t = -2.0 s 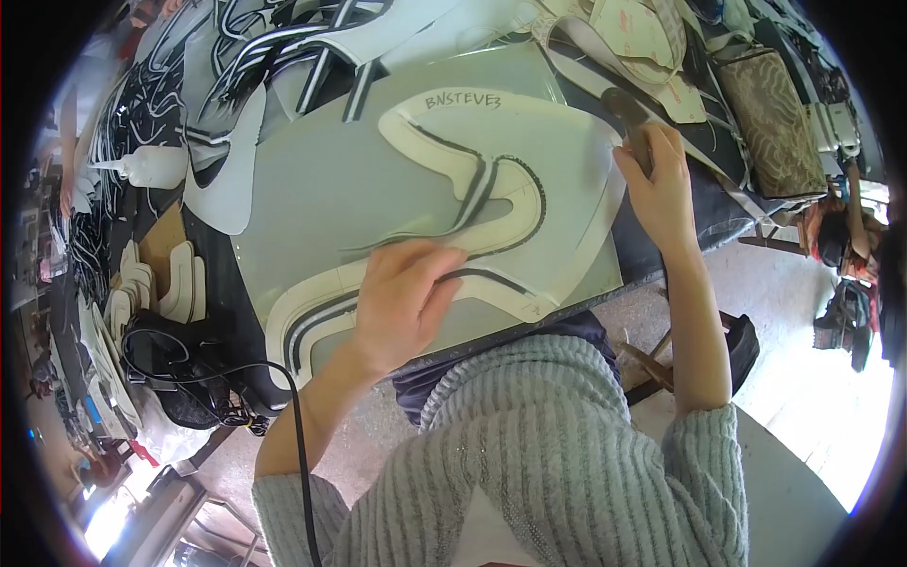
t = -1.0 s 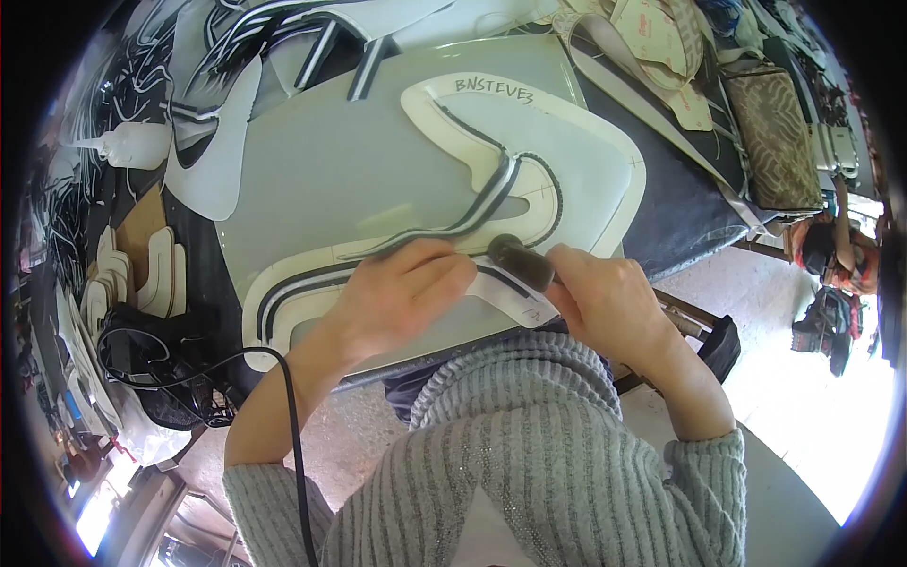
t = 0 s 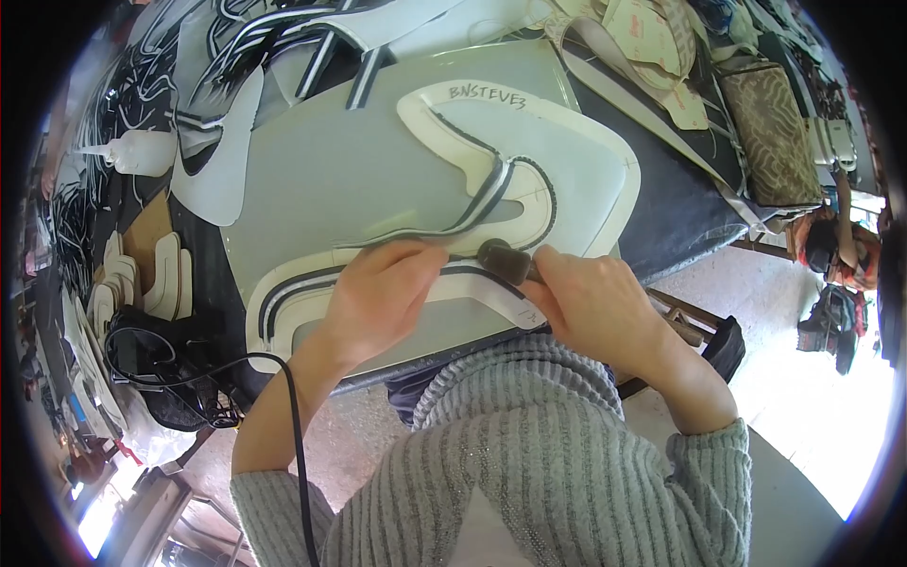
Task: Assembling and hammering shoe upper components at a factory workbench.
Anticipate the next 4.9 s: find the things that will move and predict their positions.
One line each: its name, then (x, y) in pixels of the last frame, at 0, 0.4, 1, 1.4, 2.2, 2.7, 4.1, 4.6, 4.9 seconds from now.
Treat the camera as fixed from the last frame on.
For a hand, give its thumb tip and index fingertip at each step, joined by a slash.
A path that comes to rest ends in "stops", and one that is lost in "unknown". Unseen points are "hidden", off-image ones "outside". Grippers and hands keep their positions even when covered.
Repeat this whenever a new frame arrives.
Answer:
hammer with wooden handle: (525, 267) (527, 261) (509, 263) (497, 256) (528, 226) (525, 260) (618, 130) (591, 157) (504, 119)
cream template marked BNSTEVE3: (479, 238) (479, 238) (479, 238) (479, 238) (479, 238) (479, 238) (457, 274) (404, 328) (404, 328)
white shoe upper with striped trim: (581, 193) (581, 193) (581, 193) (581, 193) (581, 193) (581, 193) (574, 229) (521, 267) (457, 242)
left hand: (429, 269)/(438, 250) (428, 286)/(455, 264) (430, 269)/(440, 255) (428, 272)/(436, 259) (425, 271)/(435, 261) (430, 276)/(429, 251) (393, 281)/(398, 225) (324, 213)/(325, 106) (215, 134)/(143, 98)

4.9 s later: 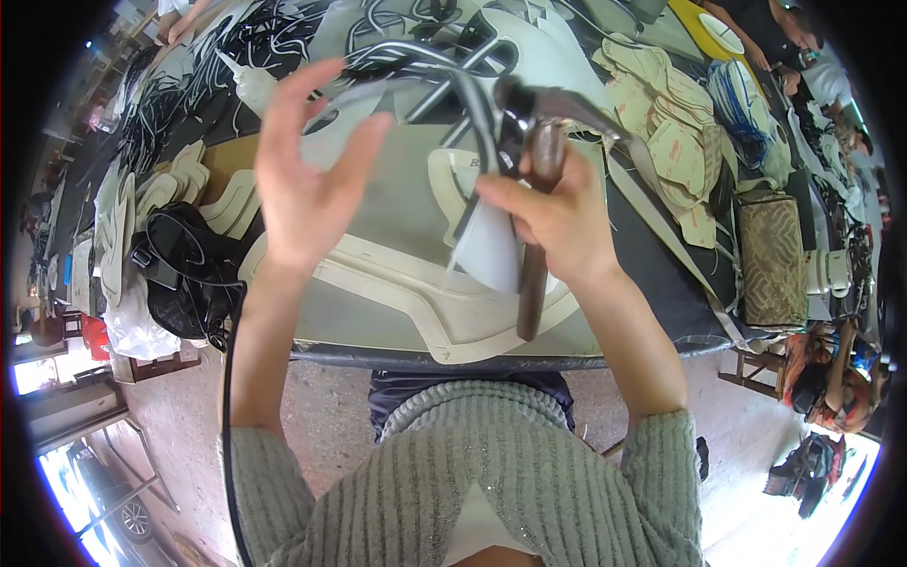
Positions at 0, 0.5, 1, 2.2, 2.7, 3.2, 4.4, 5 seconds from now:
hammer with wooden handle: (541, 184) (593, 184) (599, 198) (587, 267) (564, 269) (563, 269) (551, 276) (557, 271)
cream template marked BNSTEVE3: (432, 295) (437, 285) (461, 298) (409, 300) (384, 310) stops
white shoe upper with striped trim: (493, 234) (514, 225) (452, 241) (441, 335) (423, 349) (402, 355) stops
left hand: (366, 115)/(337, 61) (455, 316)/(461, 234) (382, 286)/(383, 268) (386, 294)/(368, 268) (394, 325)/(345, 291) (402, 352)/(345, 315) (399, 338)/(342, 309) (406, 348)/(346, 311)
right hand: (480, 185)/(526, 172) (526, 169)/(578, 167) (572, 193)/(591, 198) (542, 266)/(574, 254) (529, 278)/(549, 264) (535, 278)/(548, 265) (522, 285)/(535, 276) (528, 281)/(540, 271)

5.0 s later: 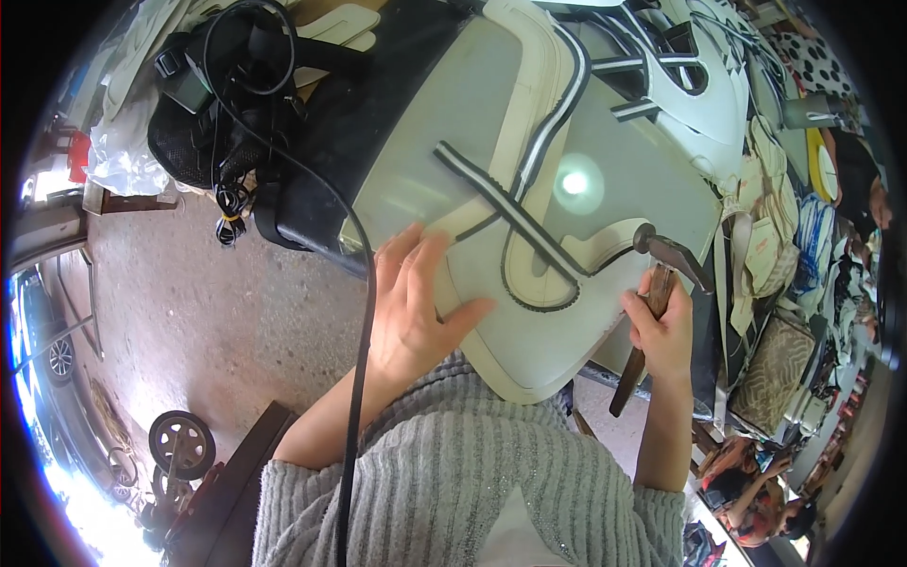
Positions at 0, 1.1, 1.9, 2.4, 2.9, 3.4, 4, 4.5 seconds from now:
hammer with wooden handle: (656, 301) (651, 232) (646, 218) (557, 180) (559, 168) (534, 178) (540, 166) (549, 172)
cream template marked BNSTEVE3: (496, 258) (496, 258) (525, 245) (525, 240) stops
white shoe upper with striped trim: (536, 333) (536, 333) (527, 330) (517, 332) (510, 330) stops
left hand: (473, 299)/(440, 233) (469, 298)/(492, 270) (513, 245)/(523, 224) (498, 241)/(516, 219) (504, 218)/(517, 182) (501, 215)/(509, 188) (520, 201)/(518, 182) (506, 214)/(523, 187)
right hand: (625, 293)/(641, 291) (592, 247)/(620, 228) (607, 232)/(637, 217) (536, 205)/(549, 189) (536, 208)/(549, 180) (534, 201)/(536, 180) (534, 199)/(534, 171) (539, 203)/(533, 167)

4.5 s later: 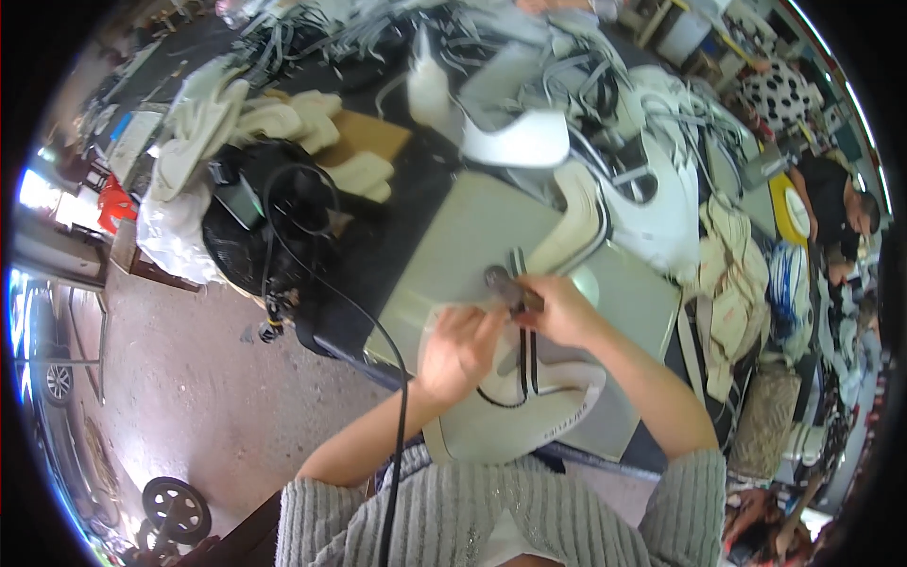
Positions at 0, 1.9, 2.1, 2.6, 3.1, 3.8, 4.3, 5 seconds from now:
hammer with wooden handle: (524, 296) (539, 289) (534, 309) (533, 317) (534, 322) (529, 331) (536, 321) (518, 336)
left hand: (492, 332)/(502, 311) (495, 355)/(503, 332) (497, 357)/(502, 332) (478, 352)/(494, 327) (482, 344)/(495, 322) (472, 337)/(483, 321) (471, 339)/(482, 322) (460, 334)/(462, 319)
right hand: (518, 321)/(512, 293) (523, 301)/(541, 306) (528, 318)/(550, 320) (526, 323)/(550, 324) (529, 329)/(549, 327) (522, 337)/(546, 336) (517, 333)/(539, 336) (508, 345)/(531, 344)

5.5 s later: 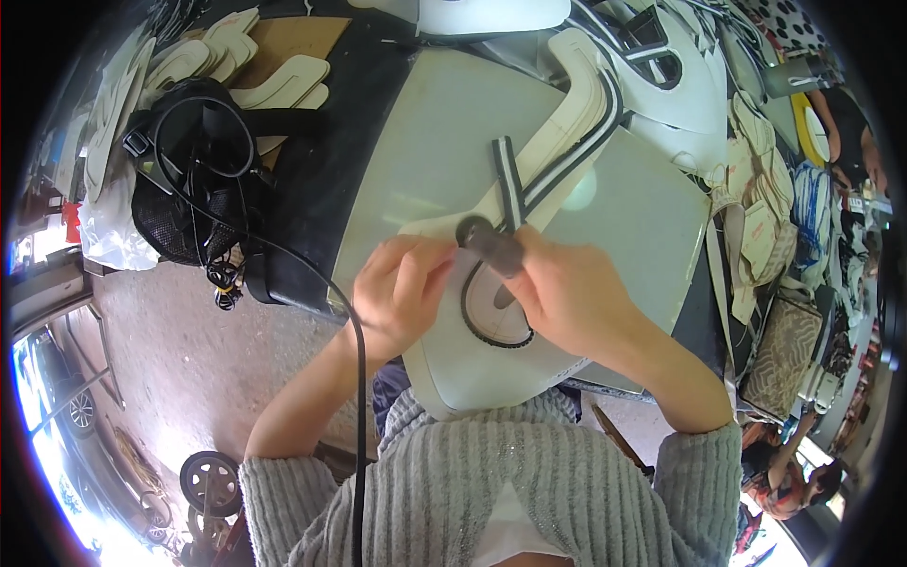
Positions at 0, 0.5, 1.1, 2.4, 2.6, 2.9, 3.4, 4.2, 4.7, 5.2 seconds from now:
hammer with wooden handle: (507, 259) (486, 255) (479, 250) (632, 316) (632, 321) (628, 319) (631, 324) (666, 301) (694, 233) (706, 102)
cream template marked BNSTEVE3: (483, 281) (478, 282) (475, 284) (482, 261) (467, 247) stops
white shoe upper with striped trim: (489, 369) (485, 369) (480, 369) (463, 345) (456, 350) (567, 341) hidden outside (392, 51) (388, 66)
left hand: (437, 260)/(436, 246) (432, 262)/(430, 252) (425, 264)/(416, 259) (548, 354)/(568, 306) (536, 333)/(562, 299) (493, 299)/(499, 274) unknown
right hand: (497, 271)/(526, 269) (484, 272)/(520, 270) (471, 268)/(505, 260) (628, 286)/(614, 286) (635, 279)/(617, 293) (632, 274)/(613, 293) (636, 276)/(615, 294) (662, 255)/(648, 265) (684, 212)/(672, 211) (680, 94)/(708, 97)

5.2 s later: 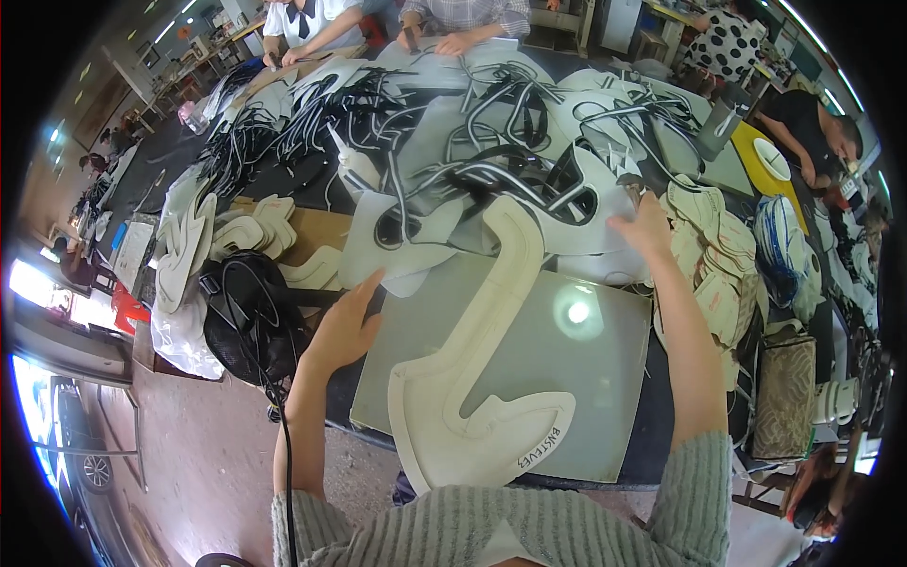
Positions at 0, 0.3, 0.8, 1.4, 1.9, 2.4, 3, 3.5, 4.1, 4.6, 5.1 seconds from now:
hammer with wooden handle: (639, 210) (651, 204) (652, 227) (648, 232) (648, 237) (649, 262) (735, 254) (664, 361) (640, 384) (625, 394) (626, 396)
cream template marked BNSTEVE3: (453, 386) (453, 386) (453, 386) (453, 386) (453, 386) (453, 386) (467, 370) (476, 340) stops
white shoe upper with striped trim: (609, 227) (609, 227) (609, 227) (609, 227) (617, 231) (615, 231) (711, 198) (619, 337) (594, 348) (573, 367) (574, 369)
left hand: (376, 321)/(380, 269) (442, 379)/(430, 328) (448, 381)/(435, 336) (450, 382)/(435, 337) (449, 380)/(435, 336) (449, 379)/(436, 336) (484, 406)/(484, 358) (557, 398)/(561, 328) (528, 345)/(511, 278) outside outside
right hand: (615, 214)/(641, 204) (633, 211)/(649, 202) (638, 228)/(652, 220) (631, 233)/(645, 227) (633, 236)/(645, 230) (624, 228)/(639, 235) (724, 201)/(739, 217) (649, 326)/(668, 321) (633, 347)/(645, 341) (614, 362)/(614, 352) (615, 362)/(616, 352)

